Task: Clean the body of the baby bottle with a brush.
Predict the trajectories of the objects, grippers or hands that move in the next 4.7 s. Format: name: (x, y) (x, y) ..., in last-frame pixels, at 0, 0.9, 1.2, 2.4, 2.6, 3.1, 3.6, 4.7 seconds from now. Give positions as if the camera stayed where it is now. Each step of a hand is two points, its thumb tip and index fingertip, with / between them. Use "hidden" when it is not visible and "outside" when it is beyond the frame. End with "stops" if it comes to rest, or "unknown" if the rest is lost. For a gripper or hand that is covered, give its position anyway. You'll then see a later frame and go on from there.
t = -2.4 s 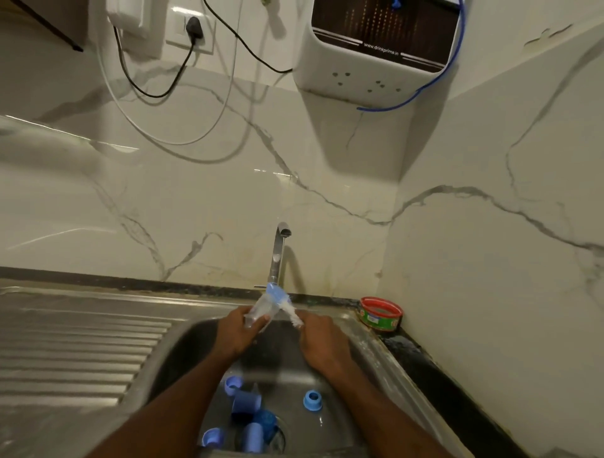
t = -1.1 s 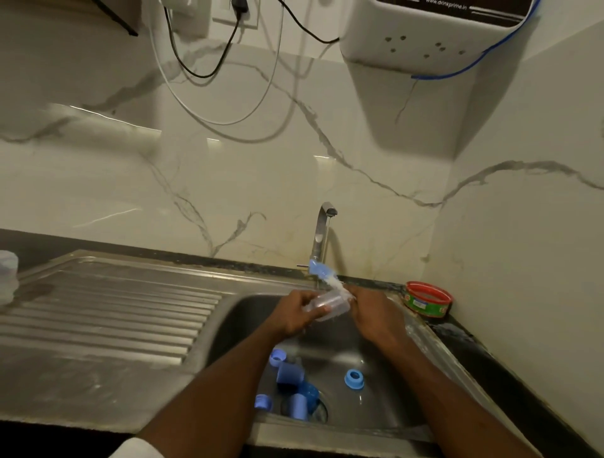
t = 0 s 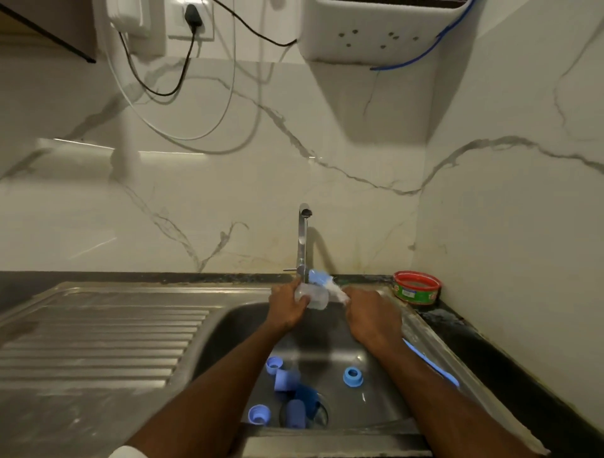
clear plastic baby bottle: (313, 297) (295, 278) (311, 278) (307, 289) (309, 282) (309, 293) (301, 280) (310, 293)
blue and white bottle brush: (341, 295) (331, 286) (339, 278) (331, 286) (312, 290) (328, 283) (310, 295) (334, 292)
left hand: (313, 294)/(304, 276) (286, 288)/(287, 293) (298, 286)/(297, 288) (299, 292)/(289, 284) (292, 288)/(290, 290) (290, 288)/(293, 301) (282, 286)/(289, 297) (305, 301)/(306, 288)
right hand: (349, 303)/(345, 294) (342, 300)/(339, 289) (347, 295)/(343, 277) (343, 302)/(340, 280) (326, 307)/(317, 277) (345, 303)/(329, 269) (331, 310)/(310, 277) (345, 297)/(336, 281)

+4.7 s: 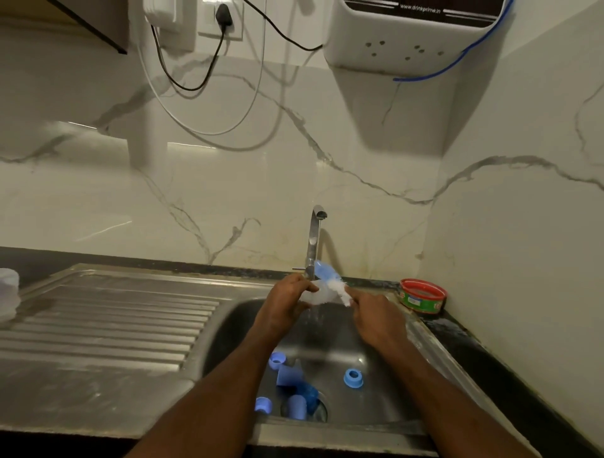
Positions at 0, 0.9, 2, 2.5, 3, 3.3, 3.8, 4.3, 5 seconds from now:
clear plastic baby bottle: (320, 293) (323, 292) (319, 296) (322, 289) (329, 290) (336, 297) (315, 285) (314, 292) (314, 292)
blue and white bottle brush: (343, 294) (337, 284) (339, 291) (325, 284) (340, 276) (345, 277) (320, 284) (333, 290) (334, 291)
left hand: (314, 300)/(316, 287) (310, 282)/(311, 297) (307, 288)/(305, 295) (307, 288)/(309, 295) (315, 285)/(321, 300) (327, 299)/(328, 308) (306, 289)/(304, 296) (303, 285)/(303, 289) (301, 285)/(303, 289)
right hand: (354, 300)/(346, 283) (346, 289)/(346, 269) (350, 307)/(347, 281) (337, 298)/(332, 272) (351, 290)/(348, 265) (356, 288)/(353, 265) (330, 296)/(327, 273) (349, 299)/(341, 283) (337, 302)/(340, 285)

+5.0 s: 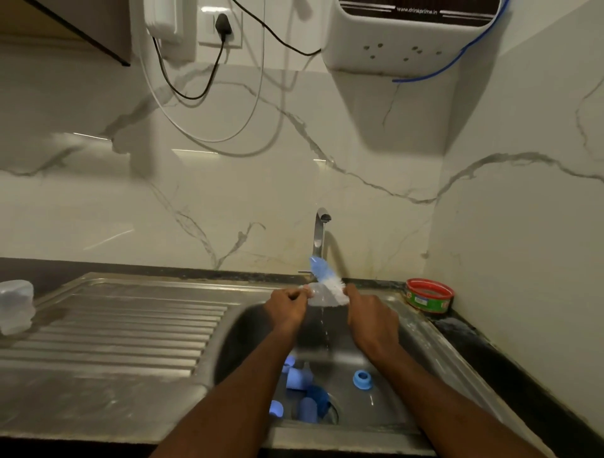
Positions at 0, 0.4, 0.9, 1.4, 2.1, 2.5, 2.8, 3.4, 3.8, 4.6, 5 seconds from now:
clear plastic baby bottle: (321, 295) (315, 295) (318, 294) (336, 298) (330, 302) (319, 298) (332, 300) (320, 291) (322, 291) (322, 272) (323, 279)
blue and white bottle brush: (340, 293) (331, 294) (338, 290) (350, 282) (342, 294) (332, 294) (347, 287) (326, 288) (336, 279) (338, 295) (329, 305)
left hand: (307, 288)/(309, 291) (305, 288)/(305, 295) (307, 290)/(307, 296) (340, 304)/(331, 312) (316, 291)/(318, 298) (305, 287)/(304, 300) (316, 291)/(319, 300) (310, 284)/(315, 295) (319, 294)/(327, 296) (305, 277)/(314, 281) (309, 280)/(306, 278)
right hand: (344, 304)/(346, 287) (348, 302)/(338, 293) (350, 305)/(348, 296) (357, 292)/(357, 278) (347, 305)/(348, 289) (344, 306)/(342, 291) (352, 300)/(355, 283) (333, 302)/(331, 282) (343, 298)/(340, 274) (339, 297)/(331, 293) (335, 314)/(336, 307)

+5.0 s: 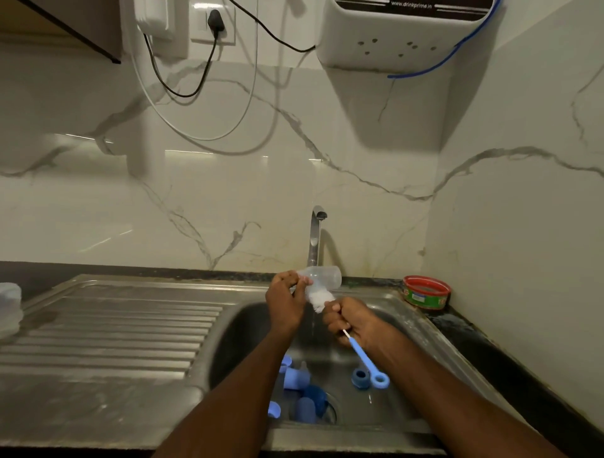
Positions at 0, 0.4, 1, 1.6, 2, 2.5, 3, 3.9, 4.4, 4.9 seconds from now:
clear plastic baby bottle: (320, 278) (305, 282) (306, 298) (324, 303) (306, 298) (300, 297) (306, 304) (313, 307) (310, 311) (322, 316)
blue and white bottle brush: (327, 303) (341, 290) (338, 299) (337, 289) (335, 299) (337, 300) (332, 300) (331, 300) (326, 302) (334, 301)
left hand: (306, 279)/(303, 277) (287, 280)/(291, 282) (310, 289)/(287, 272) (335, 313)/(317, 290) (320, 300)/(308, 294) (308, 308)/(288, 287) (314, 313)/(291, 283) (314, 319)/(300, 294) (315, 326)/(293, 295) (325, 322)/(322, 316)
right hand: (333, 312)/(333, 305) (344, 302)/(341, 297) (338, 302)/(342, 296) (344, 296)/(349, 297) (344, 306)/(348, 310) (347, 311)/(348, 311) (342, 312)/(344, 311) (346, 321)/(347, 310) (340, 320)/(340, 310) (347, 312)/(347, 307)

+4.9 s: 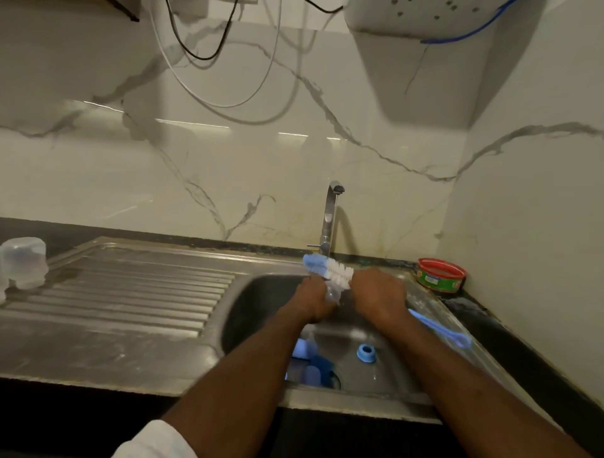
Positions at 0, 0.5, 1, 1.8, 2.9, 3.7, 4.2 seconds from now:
clear plastic baby bottle: (332, 292) (332, 284) (326, 282) (334, 273) (343, 279) (327, 264) (336, 268)
blue and white bottle brush: (345, 277) (343, 271) (339, 270) (357, 259) (361, 258) (349, 272) (353, 269)
left hand: (335, 297)/(332, 291) (345, 292)/(323, 267) (326, 296)/(310, 264) (347, 282)/(334, 256) (353, 280)/(347, 259) (327, 278)/(319, 250) (327, 284)/(326, 257)
right hand: (358, 288)/(358, 284) (357, 282)/(357, 278) (353, 285)/(355, 282) (360, 257)/(365, 276) (369, 259)/(373, 273) (348, 276)/(355, 279) (351, 278)/(360, 275)

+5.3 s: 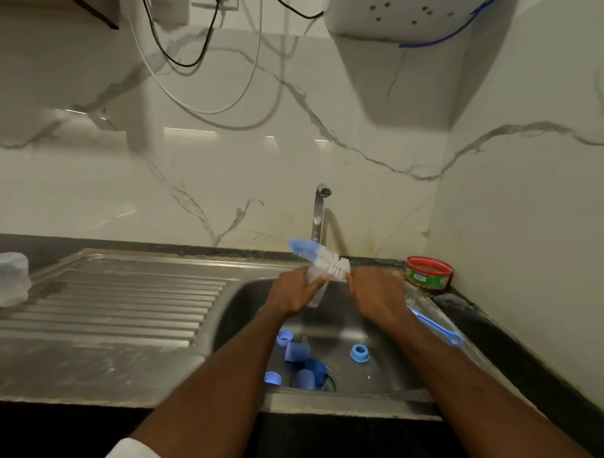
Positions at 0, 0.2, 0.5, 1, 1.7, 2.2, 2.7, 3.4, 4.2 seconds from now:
clear plastic baby bottle: (317, 286) (331, 288) (319, 275) (328, 285) (314, 302) (314, 272) (299, 275) (316, 283) (310, 282)
blue and white bottle brush: (341, 268) (344, 266) (351, 270) (346, 267) (356, 295) (369, 275) (363, 276) (343, 285) (350, 284)
left hand: (327, 274)/(312, 280) (335, 299)/(328, 277) (325, 279)/(316, 266) (336, 291)/(326, 272) (304, 305)/(322, 283) (321, 283)/(311, 265) (307, 287)/(299, 263) (319, 295)/(322, 266) (310, 287)/(307, 261)
right hand: (351, 278)/(354, 279) (355, 290)/(358, 281) (355, 275)/(362, 276) (353, 274)/(359, 280) (366, 297)/(373, 293) (375, 271)/(387, 273) (367, 273)/(381, 276) (345, 283)/(358, 280) (353, 281)/(366, 287)

